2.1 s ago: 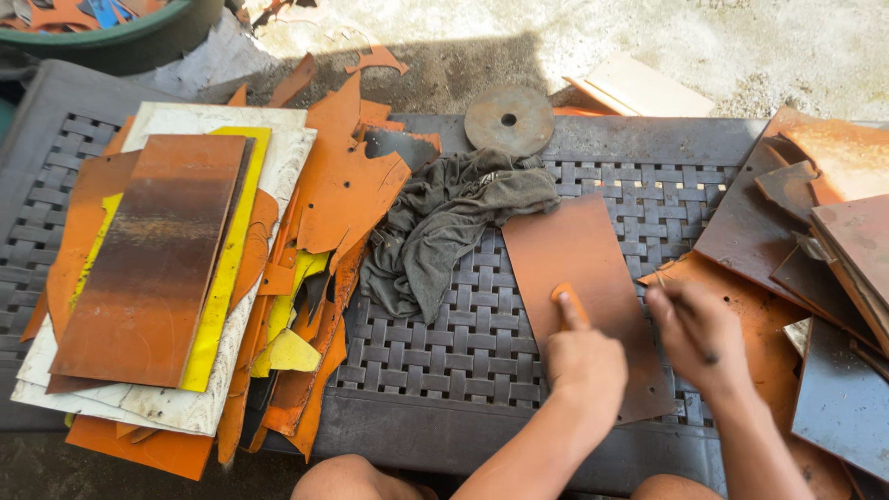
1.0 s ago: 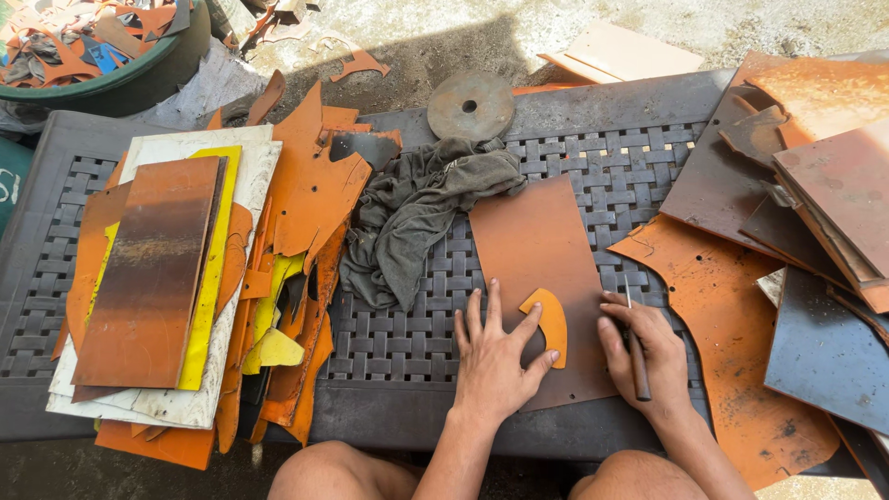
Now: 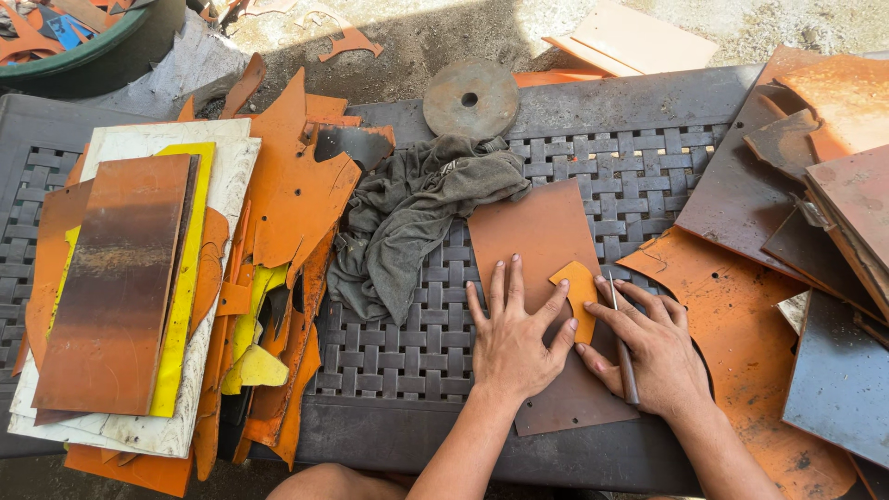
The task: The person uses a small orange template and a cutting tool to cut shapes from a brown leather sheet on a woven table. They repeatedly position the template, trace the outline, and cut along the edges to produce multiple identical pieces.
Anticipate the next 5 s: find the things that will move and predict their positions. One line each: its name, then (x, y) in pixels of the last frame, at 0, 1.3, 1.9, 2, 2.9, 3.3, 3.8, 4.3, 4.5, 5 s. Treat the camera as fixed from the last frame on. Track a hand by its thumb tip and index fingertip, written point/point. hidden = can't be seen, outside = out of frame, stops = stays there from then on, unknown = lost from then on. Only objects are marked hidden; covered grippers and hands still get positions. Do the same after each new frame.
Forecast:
small curved orange template: (581, 294) (578, 293) (574, 281) (573, 280) (577, 280) (576, 277) (567, 273) (557, 269) (563, 268) (575, 305)
brown-handled scribing tool: (624, 354) (622, 350) (671, 242) (648, 218) (653, 244) (633, 371) (601, 434) (600, 414) (669, 401) (593, 243)
left hand: (572, 324)/(565, 285) (561, 319)/(564, 284) (578, 328)/(575, 327) (580, 328)/(577, 323) (578, 328)/(574, 322) (582, 318)/(572, 319) (596, 302)/(598, 301) (597, 312)/(599, 306) (596, 319)/(602, 311) (618, 331)/(606, 313)
right hand: (581, 348)/(589, 304) (578, 347)/(589, 302) (629, 223)/(606, 232) (603, 208)/(591, 236) (609, 231)/(602, 256) (604, 329)/(618, 354) (576, 401)/(578, 374) (576, 387)/(579, 360) (644, 360)/(638, 342) (546, 256)/(566, 274)

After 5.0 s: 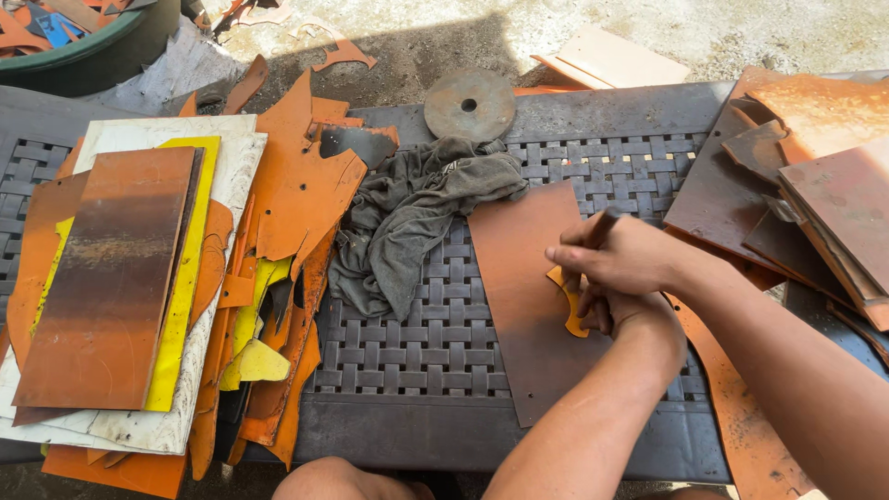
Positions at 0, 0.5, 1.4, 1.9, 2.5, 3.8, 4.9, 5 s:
small curved orange template: (571, 303) (573, 321) (576, 299) (573, 297) (577, 280) (494, 362) (480, 389) (479, 391)
brown-handled scribing tool: (594, 239) (568, 250) (581, 208) (570, 210) (697, 326) (613, 398) (620, 407) (618, 409)
left hand: (612, 327)/(601, 311) (614, 331)/(602, 312) (584, 315)/(576, 289) (606, 324)/(580, 311) (617, 327)/(602, 319) (474, 383)/(469, 383) (472, 395)/(446, 339) (478, 401)/(455, 355)
right hand: (551, 251)/(568, 269) (538, 273)/(561, 293) (546, 212)/(557, 240) (541, 221)/(554, 244) (651, 296)/(652, 281) (556, 426)/(601, 380) (579, 410)/(604, 383) (575, 415)/(602, 387)

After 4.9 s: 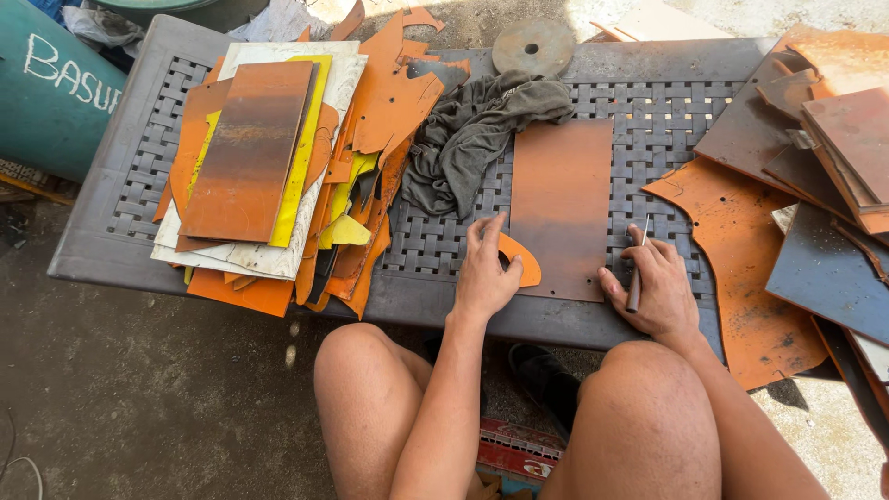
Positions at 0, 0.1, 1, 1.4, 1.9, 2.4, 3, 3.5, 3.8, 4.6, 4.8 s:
brown-handled scribing tool: (636, 275) (635, 275) (628, 279) (633, 281) (632, 276) (638, 282) (578, 285) (571, 288) stops
left hand: (516, 262)/(499, 217) (520, 267)/(505, 229) (552, 281)/(501, 230) (550, 287)/(504, 239) (530, 275)/(494, 252) (501, 254)/(516, 246) (540, 285)/(516, 246) (527, 286)/(512, 260) (524, 286)/(506, 257) (499, 284)/(491, 259) (499, 283)/(491, 259)
right hand: (602, 276)/(625, 258) (599, 279)/(623, 261) (587, 290)/(612, 263) (593, 277)/(613, 243) (595, 271)/(612, 258) (605, 276)/(620, 265) (556, 280)/(561, 266) (539, 304)/(555, 282) (535, 302)/(553, 286) stops

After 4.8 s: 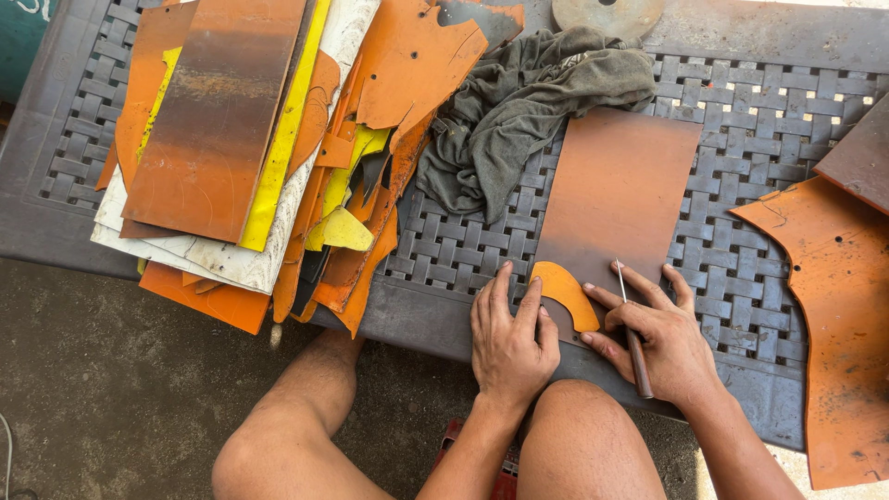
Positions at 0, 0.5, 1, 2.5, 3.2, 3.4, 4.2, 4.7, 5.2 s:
small curved orange template: (567, 289) (564, 287) (562, 288) (562, 288) (560, 282) (565, 283) (564, 286) (565, 283) (549, 277)
brown-handled scribing tool: (633, 343) (633, 343) (633, 345) (631, 349) (628, 347) (633, 350) (590, 203) (655, 311) (677, 396)
left hand: (541, 314)/(533, 281) (542, 313)/(534, 280) (542, 313)/(533, 280) (545, 316)/(538, 284) (581, 321)/(551, 285) (582, 326)/(558, 295) (572, 338)/(560, 325) (573, 332)/(564, 319) (584, 296)/(582, 301)
right hand: (584, 345)/(612, 335) (584, 344)/(612, 336) (584, 344)/(612, 338) (588, 341)/(587, 316) (586, 340)/(586, 316) (593, 345)/(587, 317) (549, 209)/(551, 240) (606, 276)/(604, 294) (629, 350)/(617, 349)

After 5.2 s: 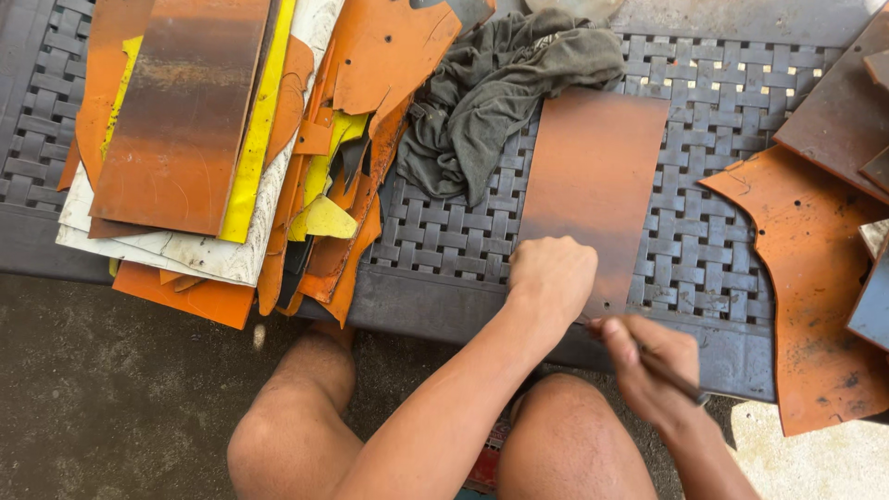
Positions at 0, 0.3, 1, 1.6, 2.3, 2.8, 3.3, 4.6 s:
small curved orange template: (531, 261) (521, 258) (531, 257) (555, 304) (563, 316) (551, 280) (554, 276) (566, 270)
brown-handled scribing tool: (658, 367) (622, 385) (782, 346) (526, 252) (510, 305) (521, 200) (512, 194) (640, 302)
left hand: (565, 277)/(564, 283) (572, 289)/(570, 287) (581, 292)/(583, 290) (616, 304)/(604, 299) (615, 306)/(602, 303) (605, 303)/(592, 301) (594, 303)/(581, 304) (538, 303)/(502, 265)
right hand: (611, 326)/(600, 327) (586, 344)/(579, 337) (709, 286)/(680, 289) (503, 290)/(525, 290) (500, 305)/(488, 301) (488, 224)/(510, 242) (485, 220)/(515, 232) (628, 279)/(629, 261)

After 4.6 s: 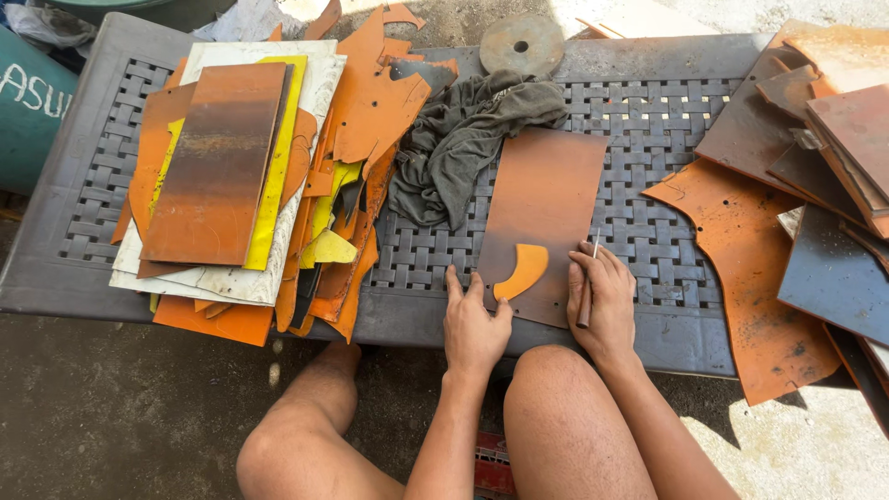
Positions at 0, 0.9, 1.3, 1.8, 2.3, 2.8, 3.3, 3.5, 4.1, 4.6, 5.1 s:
small curved orange template: (525, 271) (521, 259) (521, 253) (523, 232) (514, 244) (498, 252) (498, 238) (494, 239) (495, 242) (493, 244) (509, 248)
brown-handled scribing tool: (588, 292) (583, 292) (563, 289) (560, 267) (566, 264) (561, 260) (560, 256) (565, 257) (580, 269) (582, 277) (594, 261)
left hand: (503, 300)/(472, 271) (499, 277)/(507, 241) (493, 248)/(486, 228) (488, 228)/(495, 199) (489, 233)/(498, 226) (487, 227)/(496, 218) (499, 277)/(482, 224) (492, 277)/(476, 225) (489, 279)/(471, 225) (483, 260)/(472, 225) (514, 274)/(499, 236)
right hand: (575, 272)/(575, 258) (575, 278)/(570, 263) (562, 278)/(563, 254) (558, 257)/(562, 234) (567, 256)/(564, 244) (563, 259)/(558, 245) (564, 255)/(562, 241) (565, 254)/(566, 238) (570, 264)/(569, 250) (563, 269)/(570, 256) (570, 249)/(577, 231)

